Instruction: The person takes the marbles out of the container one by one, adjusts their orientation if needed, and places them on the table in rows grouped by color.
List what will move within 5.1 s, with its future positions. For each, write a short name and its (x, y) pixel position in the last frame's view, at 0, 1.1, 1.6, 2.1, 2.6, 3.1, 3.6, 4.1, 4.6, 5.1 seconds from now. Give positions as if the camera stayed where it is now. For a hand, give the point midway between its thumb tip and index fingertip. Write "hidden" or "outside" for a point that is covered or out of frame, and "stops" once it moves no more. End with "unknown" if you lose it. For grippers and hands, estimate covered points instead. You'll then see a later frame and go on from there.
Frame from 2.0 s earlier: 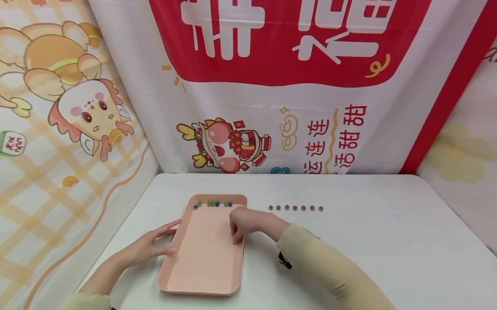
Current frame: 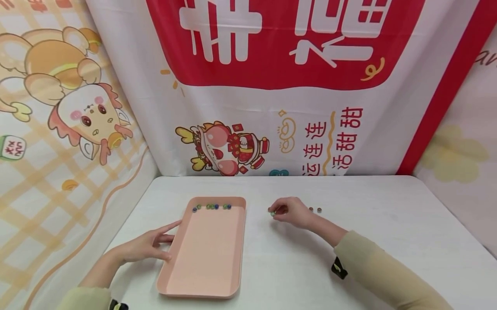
right hand: (268, 215) (265, 219) (265, 219) (263, 220) (266, 218) (256, 199) (235, 200) (223, 206) (218, 208) (219, 209)

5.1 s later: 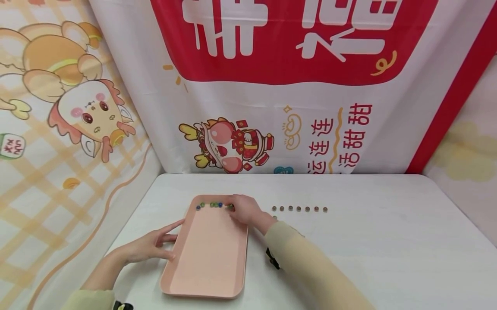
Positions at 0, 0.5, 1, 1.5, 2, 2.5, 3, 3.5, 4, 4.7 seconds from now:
green glass marble: (230, 207) (231, 208) (233, 206) (241, 203) (253, 206) (270, 210) (288, 213) (284, 216) stops
right hand: (223, 208) (226, 211) (227, 209) (236, 206) (248, 208) (264, 211) (281, 214) (280, 217) (278, 218) (277, 211)

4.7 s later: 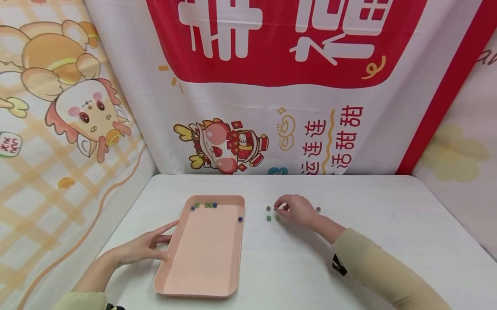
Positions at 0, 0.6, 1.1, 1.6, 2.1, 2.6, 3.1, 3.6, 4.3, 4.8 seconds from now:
green glass marble: (210, 205) (210, 205) (210, 205) (210, 205) (210, 205) (210, 205) (210, 209) (214, 211) (220, 207) (233, 217)
right hand: (271, 210) (247, 201) (224, 204) (213, 209) (206, 209) (205, 209) (207, 213) (209, 215) (213, 211) (226, 219)

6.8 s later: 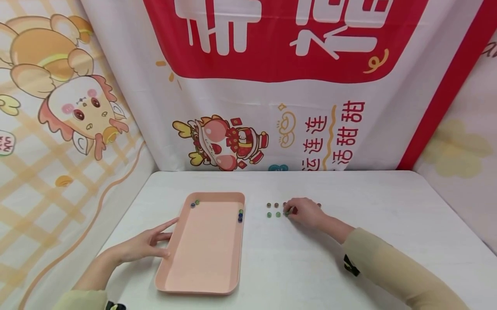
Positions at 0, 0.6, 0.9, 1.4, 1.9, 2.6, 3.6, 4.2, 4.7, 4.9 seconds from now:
green glass marble: (241, 211) (241, 211) (241, 211) (241, 211) (241, 211) (236, 211) (237, 206) (258, 203) (278, 203) (287, 203)
right hand: (282, 214) (277, 209) (254, 202) (231, 204) (227, 210) (232, 212) (230, 209) (251, 203) (272, 203) (279, 202)

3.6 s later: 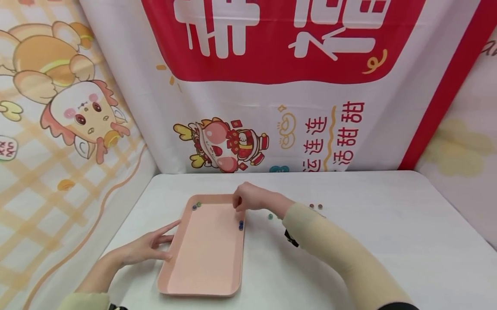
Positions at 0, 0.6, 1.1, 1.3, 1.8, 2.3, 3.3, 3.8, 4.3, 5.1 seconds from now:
green glass marble: (237, 208) (257, 204) (277, 205) (286, 205) (296, 207) (295, 214) stops
right hand: (231, 210) (252, 205) (273, 204) (280, 203) (292, 206) (291, 214) (289, 216) (287, 204) (268, 197) (219, 204)

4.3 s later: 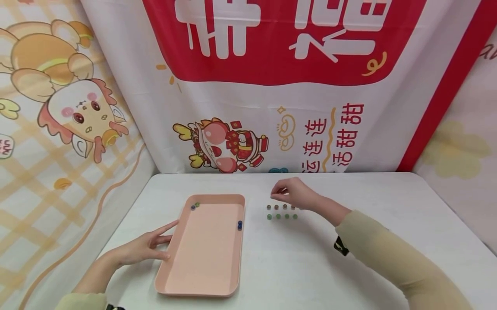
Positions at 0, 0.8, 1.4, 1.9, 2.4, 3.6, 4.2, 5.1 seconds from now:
green glass marble: (197, 205) (197, 205) (197, 205) (197, 205) (198, 208) (204, 211) (209, 212) (227, 204)
right hand: (267, 198) (218, 204) (196, 211) (190, 213) (194, 213) (201, 213) (204, 213) (220, 206)

